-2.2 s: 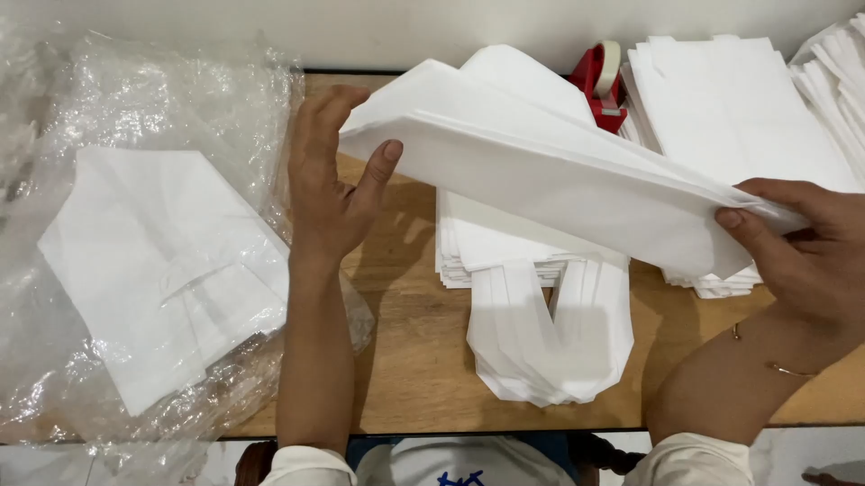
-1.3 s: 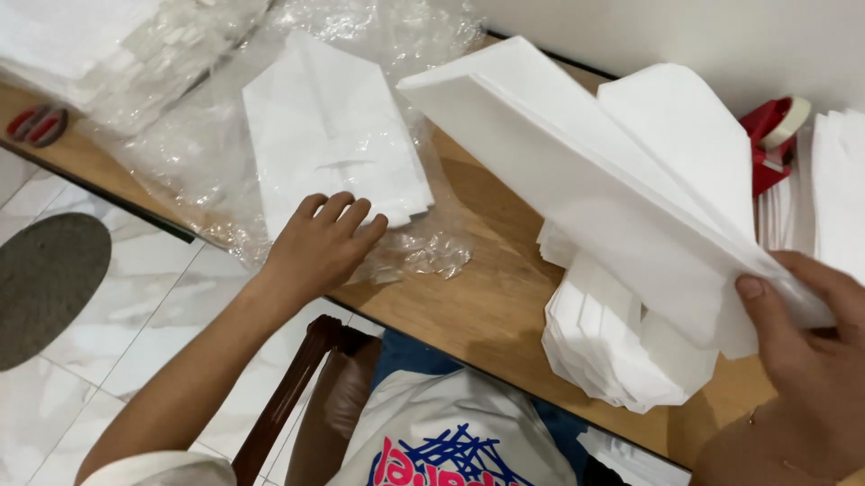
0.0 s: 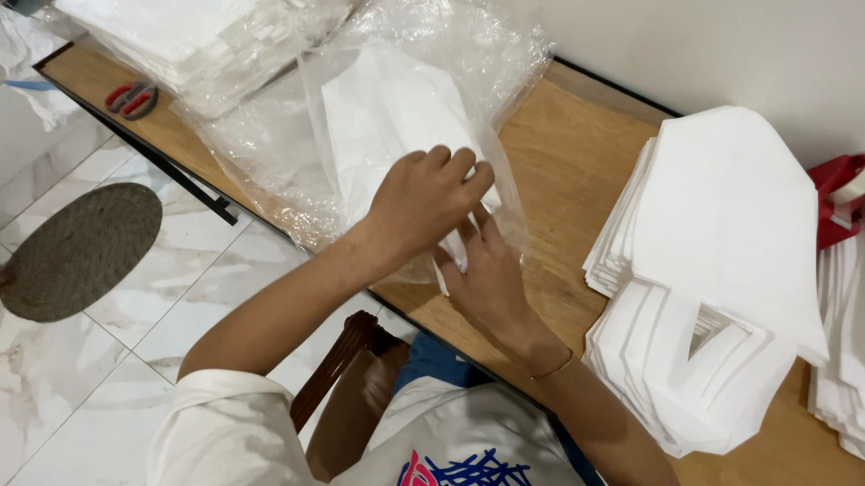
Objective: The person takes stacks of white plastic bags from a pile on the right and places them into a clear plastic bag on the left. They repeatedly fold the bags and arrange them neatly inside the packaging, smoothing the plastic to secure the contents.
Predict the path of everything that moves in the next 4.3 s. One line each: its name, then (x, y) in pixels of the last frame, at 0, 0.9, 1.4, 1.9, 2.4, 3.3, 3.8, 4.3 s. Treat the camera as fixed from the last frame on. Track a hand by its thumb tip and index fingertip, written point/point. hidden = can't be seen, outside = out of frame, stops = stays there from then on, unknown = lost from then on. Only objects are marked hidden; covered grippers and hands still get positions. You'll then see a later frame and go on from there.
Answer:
bunch of white bags: (412, 155) (408, 161) (403, 146) (403, 147) (398, 147) (396, 133) (393, 135) (389, 137)
clear plastic packaging bag: (412, 151) (407, 160) (406, 151) (405, 157) (400, 158) (397, 149) stops
left hand: (467, 175)/(474, 175) (439, 250)/(445, 243) (415, 258)/(430, 241) (340, 269)/(354, 246) (331, 271)/(343, 243) (300, 247)/(323, 226) (310, 246)/(318, 221) (322, 247)/(328, 221)
right hand: (438, 249)/(454, 203) (426, 271)/(413, 251) (407, 275)/(395, 236) (427, 256)/(417, 217) (407, 271)/(394, 212) (397, 244)/(390, 200) (388, 254)/(385, 200) (393, 237)/(384, 197)

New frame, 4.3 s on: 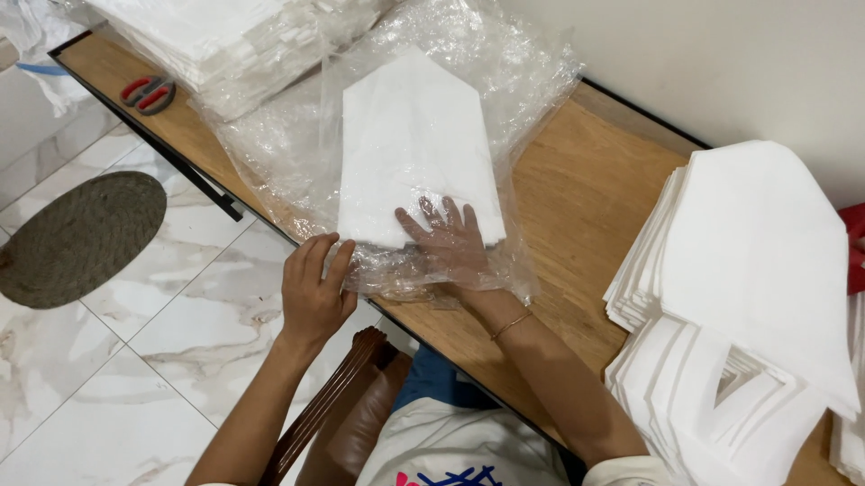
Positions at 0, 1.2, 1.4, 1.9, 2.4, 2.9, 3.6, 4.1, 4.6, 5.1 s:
bunch of white bags: (416, 153) (432, 164) stops
bunch of white bags: (757, 263) (757, 263) (757, 263) (757, 263) (765, 265) (807, 298) (801, 289) outside (808, 270) (764, 289)
clear plastic packaging bag: (419, 169) (431, 183) stops
left hand: (343, 265)/(352, 240) (615, 367)/(640, 329) (706, 368)/(737, 317) (673, 335)/(690, 307) (676, 303)/(705, 294) (811, 257)/(856, 250) (826, 248)/(821, 265) outside (840, 294)/outside (810, 378)/outside
right hand: (411, 254)/(406, 214) (765, 350)/(788, 313) (833, 354)/(851, 330) (806, 380)/(817, 355) (834, 412)/(848, 377) outside outside outside outside outside

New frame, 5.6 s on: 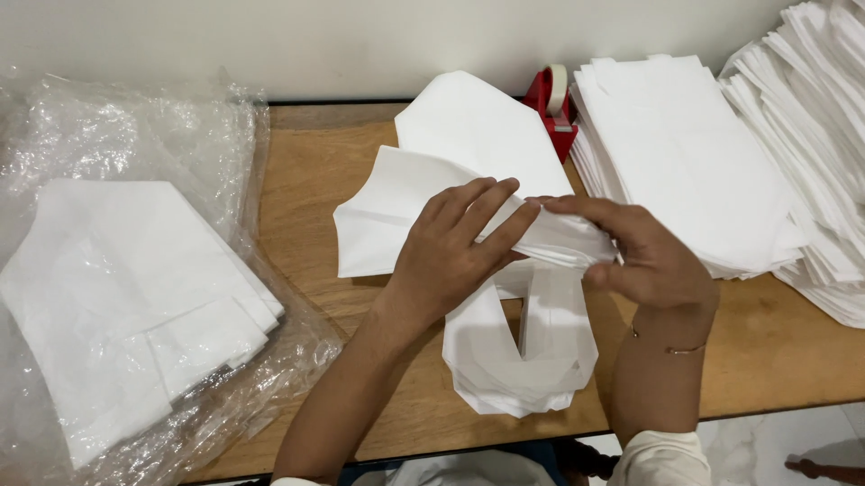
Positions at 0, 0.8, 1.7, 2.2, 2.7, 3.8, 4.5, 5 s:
bunch of white bags: (473, 219) (558, 218) (537, 205) (559, 176) (560, 143) (567, 146) (553, 212) (520, 206)
left hand: (527, 248)/(541, 201) (449, 236)/(438, 191) (420, 218)/(413, 184) (362, 196)/(353, 183) (310, 167)/(306, 146) (287, 146)/(270, 136) (427, 214)/(419, 186) (416, 209)/(409, 194)
right hand: (576, 277)/(548, 206) (660, 222)/(689, 199) (660, 191)/(702, 154) (745, 175)/(785, 161) (756, 166)/(798, 147) (760, 168)/(794, 151) (687, 199)/(727, 178) (633, 213)/(647, 201)

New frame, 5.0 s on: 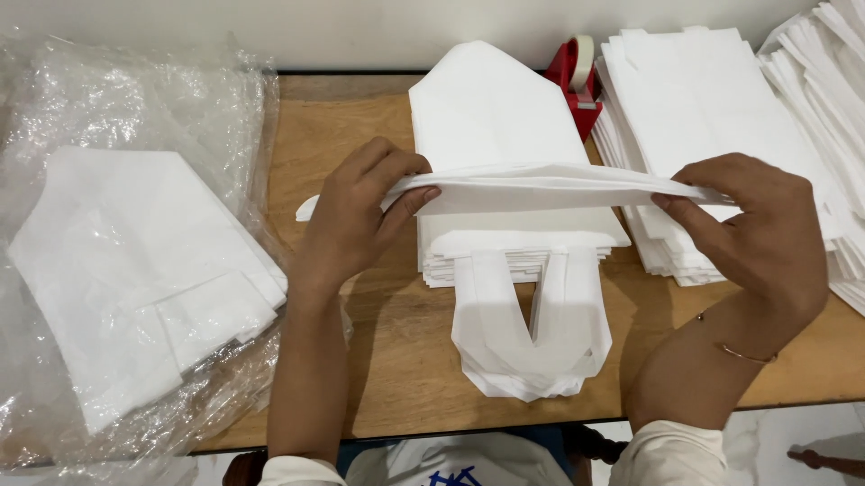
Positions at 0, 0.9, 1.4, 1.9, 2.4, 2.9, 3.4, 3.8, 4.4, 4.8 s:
bunch of white bags: (541, 186) (492, 187) (433, 226) (421, 343) (236, 395) (124, 321) (150, 303) (161, 283) (149, 267) (130, 262)
clear plastic packaging bag: (155, 293) (155, 293) (155, 293) (123, 310) (119, 327) (124, 308) (153, 296) (135, 296) (117, 300) (99, 302)
left hand: (433, 187)/(425, 171) (346, 150)/(309, 115) (253, 418)/(221, 364) (142, 326)/(140, 324) (110, 274)/(107, 282) (184, 339)/(183, 332) (255, 389)/(239, 360) (252, 376)/(241, 363) (237, 393)/(236, 388) (228, 399)/(229, 391)
right hand: (661, 197)/(678, 184) (637, 219)/(643, 215) (567, 272)/(583, 245) (565, 423)/(553, 384) (379, 468)/(369, 452) (202, 457)/(226, 335) (275, 408)/(251, 388) (267, 377)/(246, 340) (215, 342)/(199, 303) (186, 344)/(179, 298)

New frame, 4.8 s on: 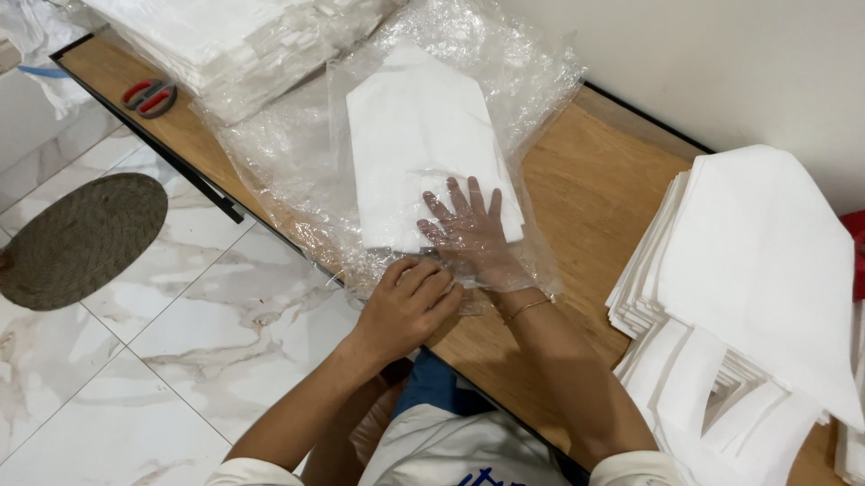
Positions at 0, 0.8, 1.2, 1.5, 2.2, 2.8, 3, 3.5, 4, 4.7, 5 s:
left hand: (458, 291)/(462, 287) (375, 277)/(378, 247) (366, 276)/(378, 243) (363, 272)/(378, 241) (353, 269)/(374, 246) (428, 278)/(401, 234) (421, 238)/(348, 204) (423, 262)/(386, 217) (419, 266)/(420, 253) (421, 258)/(379, 226) (420, 258)/(400, 230)
right hand: (418, 232)/(426, 198) (442, 245)/(441, 199) (450, 241)/(454, 192) (454, 247)/(452, 192) (448, 267)/(459, 213) (452, 267)/(481, 219) (447, 267)/(477, 226) (454, 266)/(477, 226) (448, 270)/(473, 222) (458, 254)/(475, 227) (461, 254)/(482, 223)

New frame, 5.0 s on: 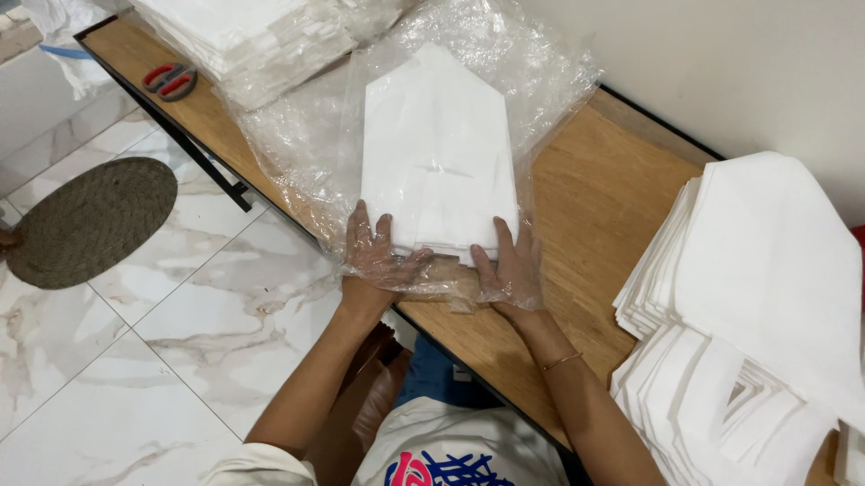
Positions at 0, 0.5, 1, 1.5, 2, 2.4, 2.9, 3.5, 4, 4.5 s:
bunch of white bags: (435, 155) (438, 153) (439, 152) (441, 149) (442, 147) (443, 144) (446, 144) (447, 141) (446, 142) (447, 149)
left hand: (433, 252)/(416, 223) (436, 253)/(399, 211) (425, 243)/(393, 213) (433, 237)/(403, 216) (418, 239)/(393, 213) (416, 232)/(393, 209) (424, 239)/(401, 207) (439, 241)/(415, 208) (440, 257)/(425, 213) (441, 279)/(442, 237)
right hand: (474, 250)/(496, 220) (466, 254)/(492, 220) (465, 259)/(491, 224) (464, 263)/(486, 221) (469, 265)/(484, 225) (470, 260)/(484, 225) (471, 266)/(486, 226) (471, 249)/(492, 217) (460, 263)/(480, 218) (463, 280)/(470, 240)

